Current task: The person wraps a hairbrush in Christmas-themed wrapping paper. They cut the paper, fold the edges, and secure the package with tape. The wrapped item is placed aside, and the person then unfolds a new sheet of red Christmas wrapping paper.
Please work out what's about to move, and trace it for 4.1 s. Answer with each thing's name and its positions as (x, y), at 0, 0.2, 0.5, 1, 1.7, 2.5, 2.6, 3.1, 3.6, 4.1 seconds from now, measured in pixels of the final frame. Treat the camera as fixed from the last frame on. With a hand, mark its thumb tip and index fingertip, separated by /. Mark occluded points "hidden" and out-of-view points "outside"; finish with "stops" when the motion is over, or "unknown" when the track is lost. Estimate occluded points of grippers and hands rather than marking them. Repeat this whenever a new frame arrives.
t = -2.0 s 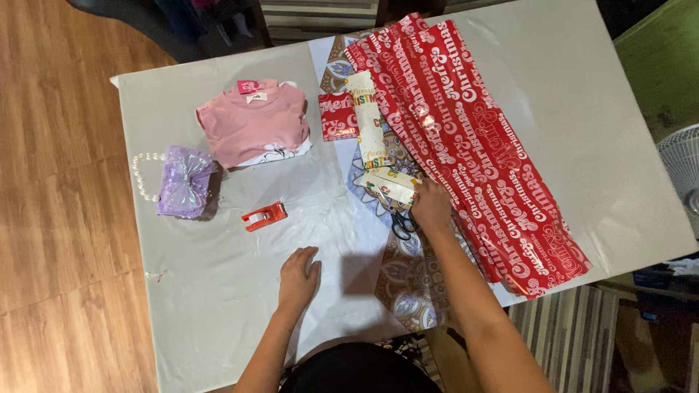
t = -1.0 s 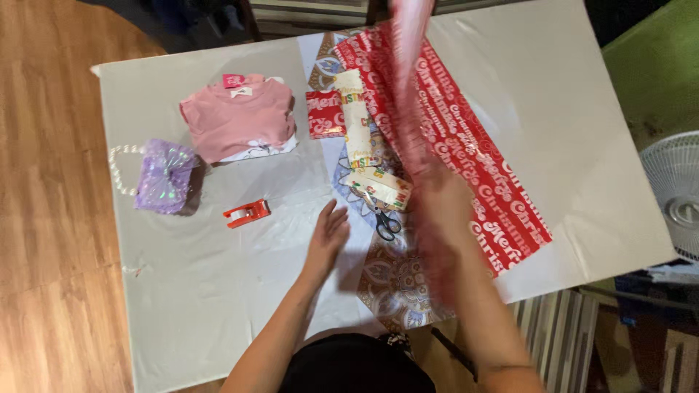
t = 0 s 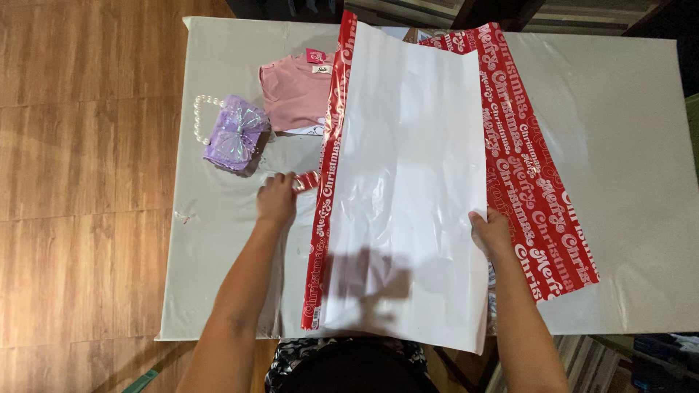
red Christmas wrapping paper sheet: (400, 186) (403, 182) (402, 180) (395, 180) (390, 205) (379, 213) (374, 216) (365, 214) (354, 215) (362, 214)
red tape dispenser: (304, 182) (274, 178) (259, 185) stops
small folded cream Christmas paper: (464, 181) (464, 181) (464, 181) (464, 181) (464, 181) (464, 181) (464, 181) (464, 181) (464, 181) (479, 168)
left hand: (294, 194)/(292, 174) (268, 190)/(262, 171) (292, 196)/(297, 184) (321, 204)/(326, 204) (321, 292)/(322, 286) (306, 263)/(293, 265) (299, 266)/(284, 271) (376, 270)/(371, 238) stops
right hand: (471, 214)/(470, 215) (472, 217)/(471, 219) (483, 211)/(499, 193) (474, 231)/(457, 221) (493, 223)/(497, 227) (473, 236)/(476, 239) (463, 238)/(467, 239) (465, 223)/(463, 220) (416, 224)/(419, 216) (455, 197)/(459, 181)

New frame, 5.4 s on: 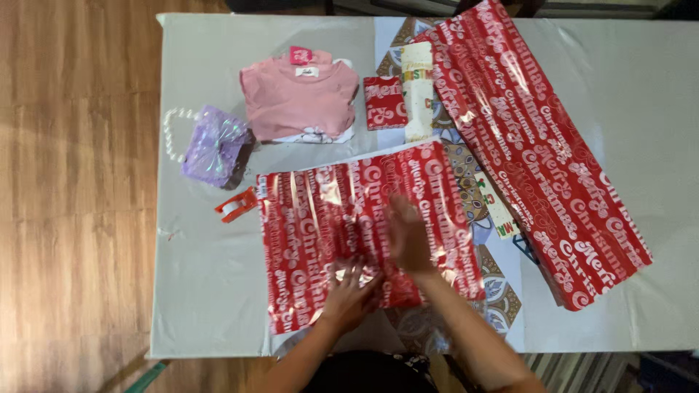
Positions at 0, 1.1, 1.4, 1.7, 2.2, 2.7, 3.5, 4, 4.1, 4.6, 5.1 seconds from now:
red Christmas wrapping paper sheet: (366, 233) (329, 245) (327, 247) (321, 244) (317, 242) (319, 243) (322, 231) stops
red tape dispenser: (237, 204) (187, 203) (179, 202) stops
left hand: (373, 299)/(375, 273) (211, 221)/(196, 203) (276, 230)/(273, 204) (282, 231)/(279, 203) (284, 228)/(282, 201) (284, 226)/(282, 199) (287, 222)/(283, 194) (283, 221)/(278, 193) (277, 221)/(270, 194) (251, 304)/(240, 292) (219, 298)/(213, 289)
right hand: (388, 225)/(385, 202) (322, 269)/(324, 244) (321, 270)/(322, 245) (321, 264)/(327, 236) (379, 198)/(393, 177) (381, 192)/(393, 169) (380, 274)/(393, 254) (296, 297)/(296, 272) (284, 297)/(283, 273) (292, 290)/(293, 265) (293, 290)/(293, 264)

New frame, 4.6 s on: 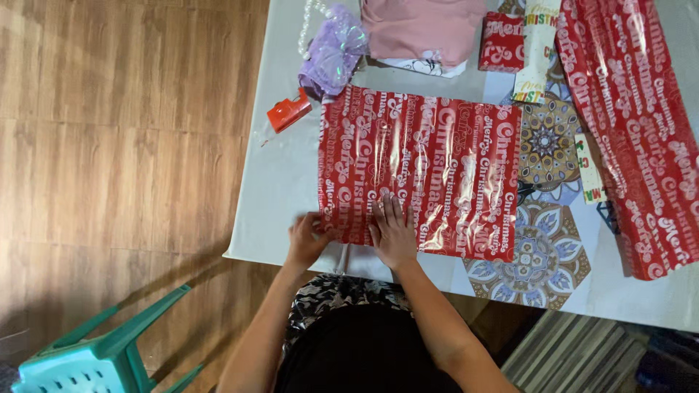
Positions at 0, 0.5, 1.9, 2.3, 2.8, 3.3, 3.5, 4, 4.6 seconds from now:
left hand: (334, 231)/(323, 217) (303, 220)/(298, 210) (347, 137)/(346, 134) (333, 143)/(335, 122) (313, 184)/(315, 176) (321, 208)/(314, 196) (344, 187)/(343, 170) (334, 209)/(321, 182) (335, 210)/(322, 182)
right hand: (372, 226)/(376, 202) (372, 226)/(375, 201) (364, 167)/(348, 132) (360, 165)/(348, 122) (330, 157)/(338, 108) (335, 167)/(336, 109) (345, 161)/(334, 109) (337, 162)/(341, 112) (417, 217)/(431, 198)

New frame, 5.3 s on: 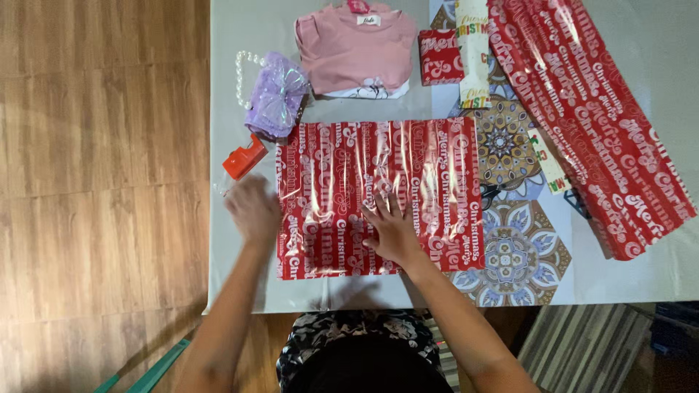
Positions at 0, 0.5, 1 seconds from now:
red tape dispenser: (245, 157) (241, 163) (368, 183)
left hand: (273, 196)/(257, 179) (259, 172)/(237, 162) (368, 198)/(359, 172)

